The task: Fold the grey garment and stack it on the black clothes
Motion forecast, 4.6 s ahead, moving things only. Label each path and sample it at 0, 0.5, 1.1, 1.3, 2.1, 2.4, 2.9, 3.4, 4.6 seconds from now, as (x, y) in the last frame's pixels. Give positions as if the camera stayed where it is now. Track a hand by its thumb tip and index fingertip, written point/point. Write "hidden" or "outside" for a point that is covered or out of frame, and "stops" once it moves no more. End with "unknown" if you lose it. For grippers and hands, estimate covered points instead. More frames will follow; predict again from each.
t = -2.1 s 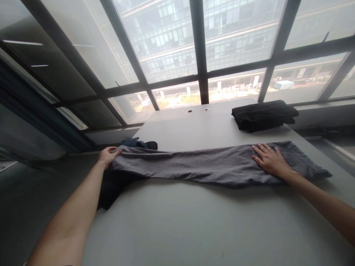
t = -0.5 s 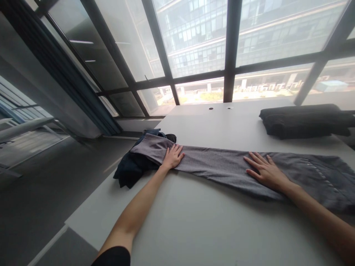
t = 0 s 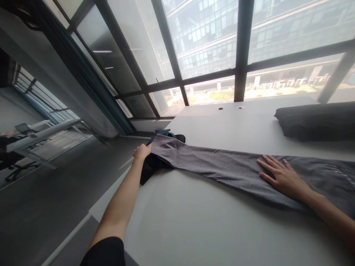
grey trousers: (250, 172) (253, 173) (293, 180) (290, 178) (274, 174) (275, 172) (281, 174) (282, 176) (283, 177)
left hand: (153, 146)/(149, 146) (157, 136)/(153, 135) (228, 152)/(230, 150) (243, 168)/(246, 169) (234, 175)/(230, 169) (235, 180)/(225, 181) (232, 183)/(229, 181) (240, 194)/(234, 183) (263, 165)/(258, 154)
right hand: (260, 174)/(257, 160) (260, 173)/(257, 161) (238, 141)/(234, 149) (238, 155)/(242, 154) (253, 138)/(253, 126) (281, 142)/(282, 123) (344, 147)/(349, 152) outside (287, 163)/(289, 153)

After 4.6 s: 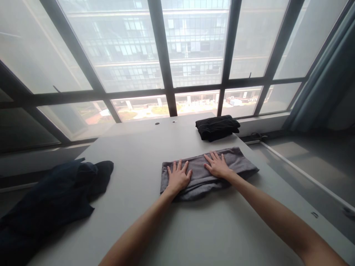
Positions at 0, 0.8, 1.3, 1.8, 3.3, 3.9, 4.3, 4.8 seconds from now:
grey trousers: (205, 172) (197, 176) (198, 175) (197, 176) (197, 175) (196, 175) (195, 175) (186, 177)
left hand: (191, 169)/(188, 161) (145, 198)/(145, 188) (145, 198)/(144, 194) (143, 196)/(147, 188) (139, 194)/(147, 185) (134, 210)/(143, 193) (139, 210)/(145, 202) (137, 210)/(145, 206)
right hand: (205, 161)/(205, 153) (190, 169)/(193, 158) (163, 183)/(163, 177) (158, 190)/(157, 186) (149, 168)/(152, 167) (149, 168)/(153, 167) (149, 168)/(152, 167) (170, 192)/(169, 179)

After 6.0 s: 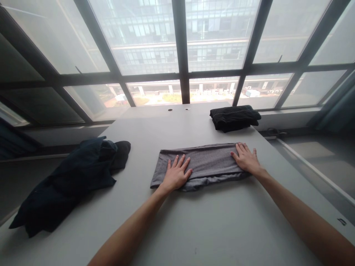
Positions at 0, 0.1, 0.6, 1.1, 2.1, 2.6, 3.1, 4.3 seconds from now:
grey trousers: (204, 166) (204, 166) (204, 166) (204, 166) (218, 164) (224, 163) (222, 160) (224, 163)
right hand: (233, 151)/(237, 144) (232, 150)/(238, 143) (214, 157)/(214, 148) (216, 156)/(218, 146) (215, 156)/(218, 146) (224, 141)/(217, 147) (232, 143)/(232, 145) (221, 150)/(221, 143)

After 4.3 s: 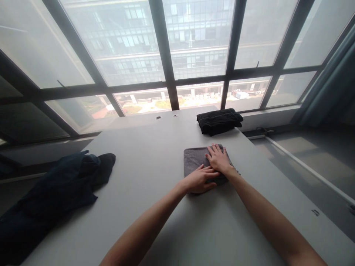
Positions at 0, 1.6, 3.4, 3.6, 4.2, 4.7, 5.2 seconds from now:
grey trousers: (207, 168) (210, 168) (209, 102) (212, 116) (216, 114) stops
right hand: (206, 154)/(207, 147) (227, 156)/(227, 158) (221, 93)/(223, 97) (221, 107)/(222, 109) (225, 110)/(229, 105) (201, 128)/(203, 121) (183, 153)/(184, 146)

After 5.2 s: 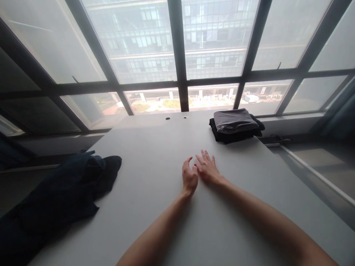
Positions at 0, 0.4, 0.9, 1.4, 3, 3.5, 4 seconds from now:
navy trousers: (50, 198) (50, 198) (50, 198) (55, 207) (95, 201) (133, 185) (144, 188)
left hand: (194, 166)/(193, 157) (196, 166)/(197, 159) (187, 165)/(185, 155) (80, 194)/(68, 184) (201, 198)/(194, 172) (116, 221)/(117, 200) (183, 194)/(184, 184)
right hand: (196, 162)/(196, 154) (197, 172)/(194, 163) (193, 173)/(194, 165) (193, 174)/(195, 165) unknown

